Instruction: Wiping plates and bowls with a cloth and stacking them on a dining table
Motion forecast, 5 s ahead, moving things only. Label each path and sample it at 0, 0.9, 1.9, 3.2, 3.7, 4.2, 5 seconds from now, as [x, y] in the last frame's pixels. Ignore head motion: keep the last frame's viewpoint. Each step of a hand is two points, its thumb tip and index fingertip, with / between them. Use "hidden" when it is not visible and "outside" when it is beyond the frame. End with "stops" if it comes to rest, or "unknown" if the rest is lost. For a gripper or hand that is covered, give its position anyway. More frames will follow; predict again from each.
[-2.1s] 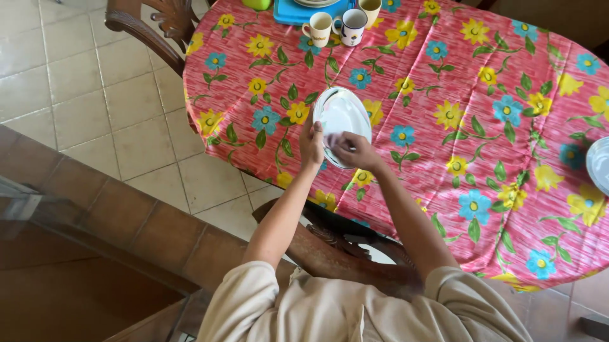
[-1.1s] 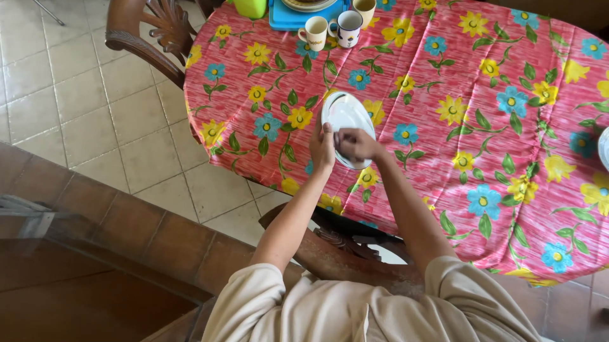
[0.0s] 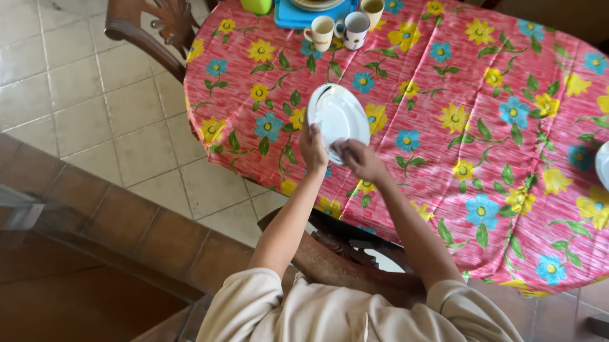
white floral plate: [339, 123] [353, 132] [347, 125] [372, 140] [394, 163] [433, 165] [457, 165]
small mauve cloth: [340, 147] [364, 120] [338, 142] [409, 166] [425, 178] [450, 188] [439, 193]
left hand: [316, 120]/[306, 107] [329, 127]/[327, 114] [325, 123]/[316, 109] [334, 131]/[332, 124] [367, 144]/[375, 121] [463, 164]/[456, 146] [460, 149]/[453, 152]
right hand: [343, 158]/[336, 151] [375, 118]/[373, 99] [337, 154]/[331, 136] [408, 155]/[388, 152] [412, 178]/[427, 173] [439, 183]/[454, 175] [465, 189]/[476, 169]

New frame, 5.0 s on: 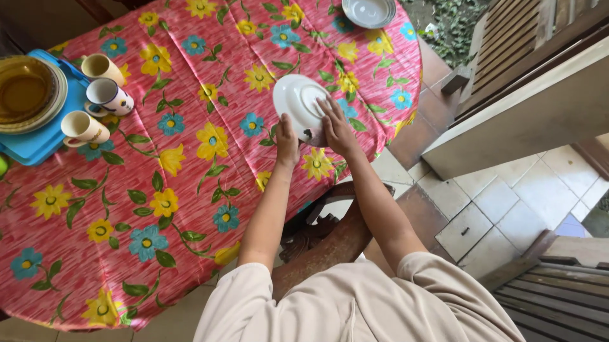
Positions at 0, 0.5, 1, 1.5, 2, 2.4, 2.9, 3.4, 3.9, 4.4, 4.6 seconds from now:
white floral plate: [304, 110] [310, 110] [303, 108] [303, 117] [321, 137] [313, 129] [302, 128] [288, 119] [311, 137] [298, 117] [309, 118]
small mauve cloth: [317, 137] [318, 140] [318, 138] [322, 127] [321, 124] [327, 113] [310, 129] [300, 134] [319, 129] [325, 121] [337, 114]
left hand: [292, 101]/[292, 104] [294, 105]/[301, 123] [287, 106]/[295, 122] [293, 111]/[297, 127] [304, 123]/[307, 139] [292, 119]/[300, 135] [282, 115]/[290, 132] [273, 115]/[287, 125] [295, 118]/[300, 132] [263, 116]/[275, 112] [277, 114]/[284, 114]
right hand: [325, 117]/[315, 98] [323, 117]/[318, 111] [329, 114]/[331, 111] [323, 123]/[335, 102] [316, 120]/[318, 101] [321, 116]/[334, 87] [308, 125]/[305, 116] [301, 144]/[290, 126] [322, 124]/[315, 104] [332, 121]/[325, 99] [341, 113]/[339, 93]

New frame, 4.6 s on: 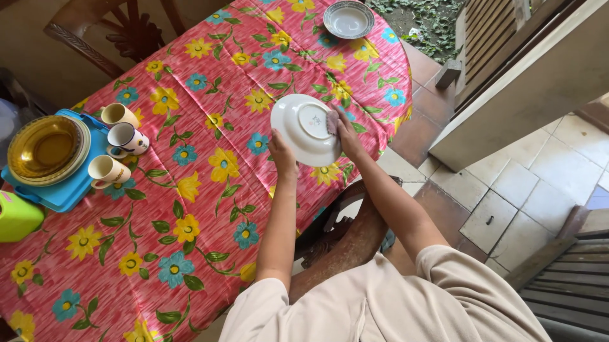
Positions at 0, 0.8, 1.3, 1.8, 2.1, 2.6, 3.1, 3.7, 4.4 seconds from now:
white floral plate: [306, 129] [321, 139] [309, 133] [320, 144] [311, 133] [303, 132] [303, 129] [314, 140] [309, 130]
small mauve cloth: [332, 123] [334, 133] [330, 124] [315, 134] [323, 126] [315, 131] [317, 128] [311, 127] [345, 124]
left hand: [276, 130]/[283, 129] [312, 134]/[317, 144] [287, 129]/[303, 135] [303, 136]/[313, 137] [295, 133]/[307, 145] [289, 133]/[301, 142] [286, 133]/[295, 147] [305, 135]/[309, 151] [268, 139]/[281, 136]
right hand: [335, 120]/[330, 104] [335, 121]/[332, 105] [331, 120]/[329, 102] [311, 148]/[299, 130] [325, 124]/[321, 104] [315, 136]/[306, 114] [318, 131]/[312, 112] [315, 138]/[306, 118] [348, 113]/[338, 117]

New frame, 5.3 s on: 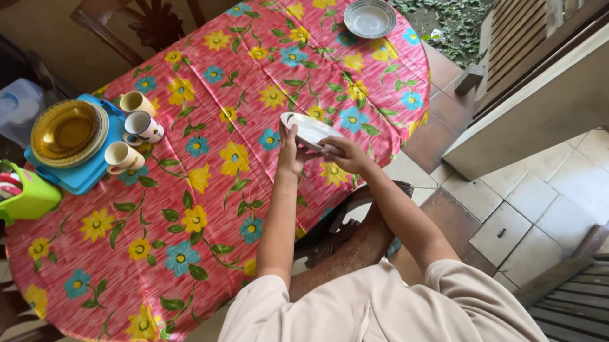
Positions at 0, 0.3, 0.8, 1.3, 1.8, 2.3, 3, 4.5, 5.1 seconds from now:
white floral plate: [314, 134] [331, 137] [331, 136] [325, 134] [326, 143] [313, 134] [307, 126] [335, 144] [331, 147]
small mauve cloth: [332, 149] [327, 145] [326, 141] [327, 150] [323, 139] [319, 154] [324, 138] [334, 136] [330, 144]
left hand: [293, 122]/[280, 119] [323, 129]/[307, 111] [316, 124]/[306, 108] [302, 125]/[292, 114] [314, 132]/[307, 114] [291, 141]/[275, 127] [279, 132]/[266, 119] [329, 134]/[327, 112] [321, 134]/[318, 114]
right hand: [322, 157]/[317, 145] [328, 153]/[317, 134] [320, 147]/[317, 132] [321, 150]/[322, 147] [320, 146]/[316, 137] [318, 155]/[319, 149] [323, 145]/[319, 133] [327, 141]/[329, 128] [323, 151]/[317, 137]

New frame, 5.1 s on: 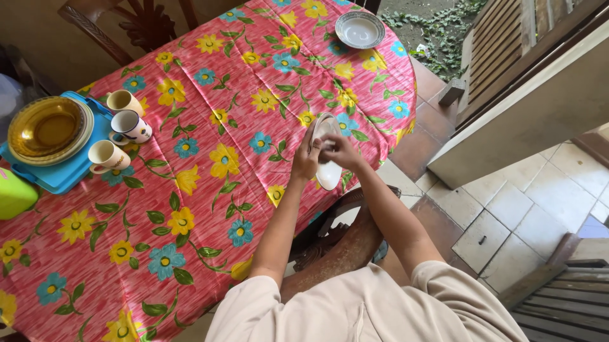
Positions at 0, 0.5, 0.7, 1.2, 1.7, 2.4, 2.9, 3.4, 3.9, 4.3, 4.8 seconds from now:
white floral plate: [327, 151] [324, 146] [320, 139] [320, 138] [317, 140] [288, 130] [263, 149] [270, 168] [242, 183] [248, 177] [251, 177]
small mauve cloth: [325, 149] [326, 155] [320, 152] [333, 140] [319, 148] [297, 143] [276, 165] [270, 180] [258, 195] stops
left hand: [318, 138]/[316, 119] [315, 139]/[309, 119] [304, 138]/[293, 118] [300, 140]/[294, 120] [295, 138]/[288, 122] [265, 134]/[255, 116] [245, 158]/[228, 144] [245, 177]/[226, 169] [214, 191]/[197, 184] [225, 185]/[206, 177] [230, 183]/[215, 174]
right hand: [318, 156]/[313, 141] [326, 160]/[321, 150] [312, 154]/[310, 146] [328, 146]/[329, 131] [320, 149]/[309, 137] [302, 156]/[289, 142] [279, 177]/[263, 160] [277, 196]/[257, 186] [265, 206]/[249, 196] [262, 204]/[245, 205] [267, 201]/[246, 195]

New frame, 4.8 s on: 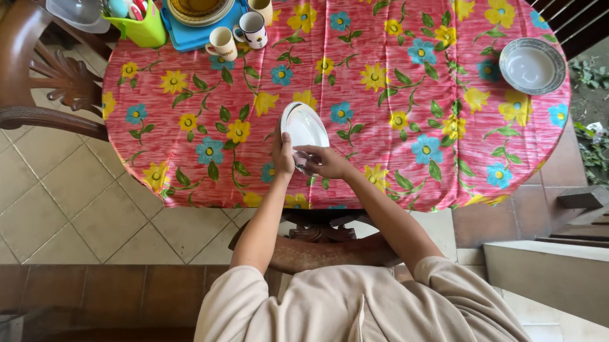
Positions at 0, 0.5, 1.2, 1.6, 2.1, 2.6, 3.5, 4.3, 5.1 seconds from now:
white floral plate: [305, 137] [310, 141] [277, 135] [261, 132] [290, 136] [353, 123] [434, 155] [429, 156] [411, 147]
small mauve cloth: [302, 160] [308, 133] [278, 132] [285, 146] [292, 150] [358, 151] [430, 180] [423, 156] [392, 153]
left hand: [286, 130]/[280, 114] [294, 133]/[288, 113] [255, 128]/[246, 112] [239, 133]/[229, 116] [257, 132]/[252, 118] [320, 112]/[317, 99] [402, 128]/[408, 135] [408, 133]/[411, 117] [388, 129]/[393, 110]
right hand: [304, 165]/[292, 148] [299, 123]/[303, 126] [269, 141]/[272, 138] [278, 149]/[282, 146] [293, 156]/[297, 150] [357, 170]/[347, 147] [420, 195]/[420, 171] [408, 177]/[405, 154] [386, 161]/[393, 129]

